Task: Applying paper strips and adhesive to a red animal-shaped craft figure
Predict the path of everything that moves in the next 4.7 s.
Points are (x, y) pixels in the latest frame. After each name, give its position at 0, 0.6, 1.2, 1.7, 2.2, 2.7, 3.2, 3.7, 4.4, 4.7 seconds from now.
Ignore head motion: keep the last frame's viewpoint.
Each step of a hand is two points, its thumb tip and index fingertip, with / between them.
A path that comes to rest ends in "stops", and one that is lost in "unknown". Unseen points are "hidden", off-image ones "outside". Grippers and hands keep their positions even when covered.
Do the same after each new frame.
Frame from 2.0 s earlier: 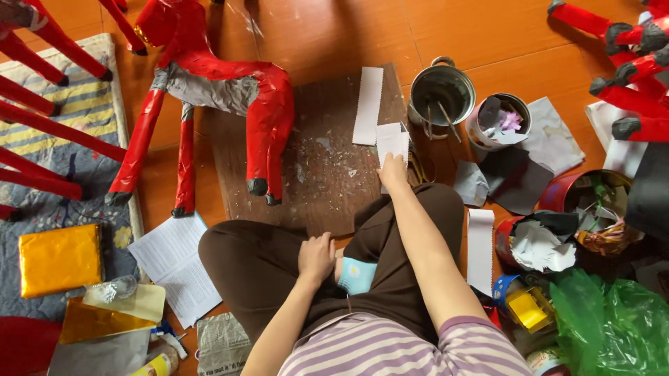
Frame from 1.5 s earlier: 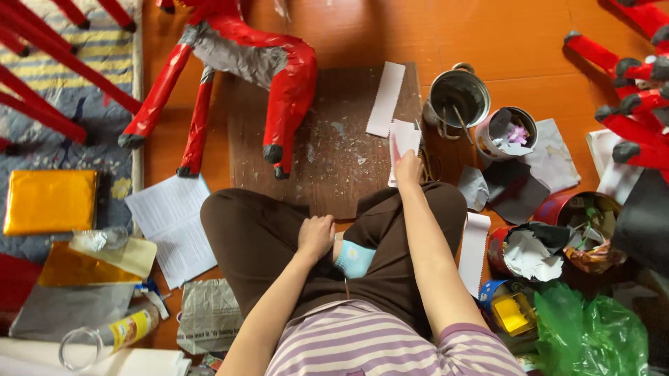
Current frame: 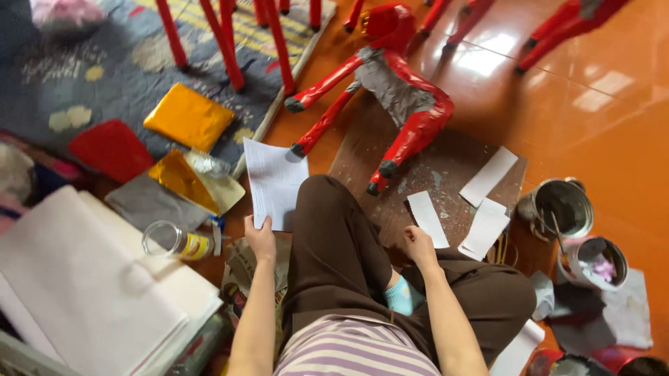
open printed booklet: (276, 184) (319, 214) (354, 242) (360, 239) (343, 249) (337, 209) (269, 212) (267, 224) stops
creased printed paper sheet: hidden hidden hidden hidden (366, 240) (332, 280) (404, 265) (371, 242) (354, 251) (357, 249)
left hand: (269, 219)/(259, 215) (256, 223)/(243, 212) (311, 212)/(312, 198) (316, 205)/(307, 176) (310, 189)/(311, 198) (287, 211)/(287, 206) (225, 245)/(223, 240) (320, 230)/(299, 201) (276, 186)/(271, 174) (224, 170)/(215, 168)
right hand: (403, 236)/(402, 229) (417, 228)/(417, 206) (414, 228)/(423, 237) (413, 233)/(413, 226) (401, 255)/(398, 251) (371, 304)/(365, 308) (465, 269)/(455, 268) (429, 244)/(422, 234) (336, 276)/(332, 244) (339, 273)/(335, 243)

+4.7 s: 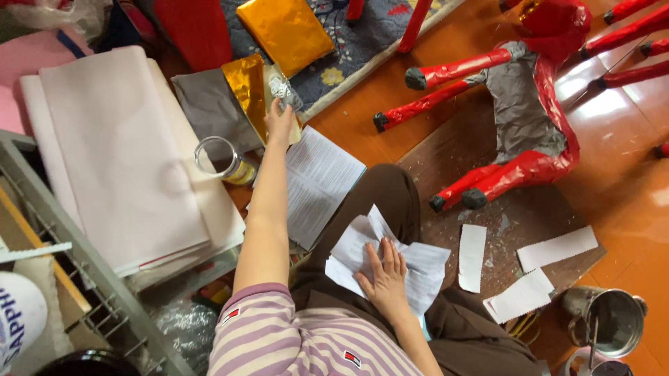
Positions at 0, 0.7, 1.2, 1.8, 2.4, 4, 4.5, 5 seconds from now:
creased printed paper sheet: (387, 263) (387, 256) (388, 262) (386, 263) (388, 263) (387, 264) (384, 268) (417, 302)
crumpled silvery plastic wrapper: (283, 92) (281, 84) (189, 128) (219, 154) hidden hidden hidden hidden
clear jar with yellow label: (225, 162) (225, 162) (225, 162) (225, 162) (225, 162) (223, 165) (237, 178) (477, 256)
left hand: (288, 105)/(280, 98) (292, 96)/(285, 87) (216, 158)/(204, 138) (213, 169)/(211, 155) (219, 154)/(212, 142) (252, 162)/(240, 145) (243, 168)/(204, 139) (439, 247)/(450, 217)
right hand: (356, 275)/(368, 246) (357, 269)/(369, 241) (354, 274)/(366, 245) (354, 277)/(365, 248) (355, 278)/(367, 248) (354, 275)/(366, 247) (351, 283)/(363, 253) (397, 282)/(410, 270)

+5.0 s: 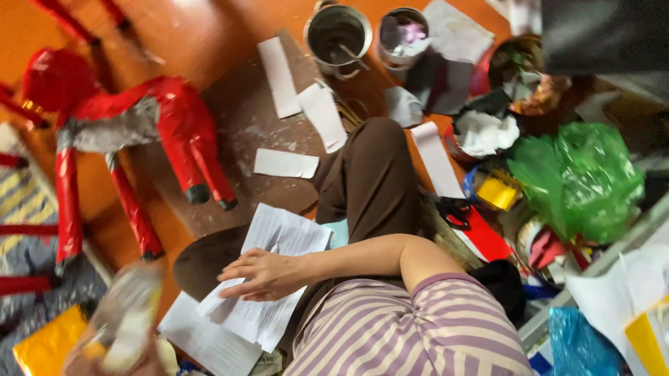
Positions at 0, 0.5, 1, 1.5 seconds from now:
clear jar with yellow label: (125, 313) (317, 155) (540, 82) (511, 98)
left hand: (175, 293)/(146, 282) (264, 230)/(231, 201) (253, 254)/(237, 243) (250, 255)/(250, 253)
right hand: (243, 299)/(224, 294) (339, 163)/(332, 162) (549, 101)/(554, 102) (383, 145)/(383, 146)

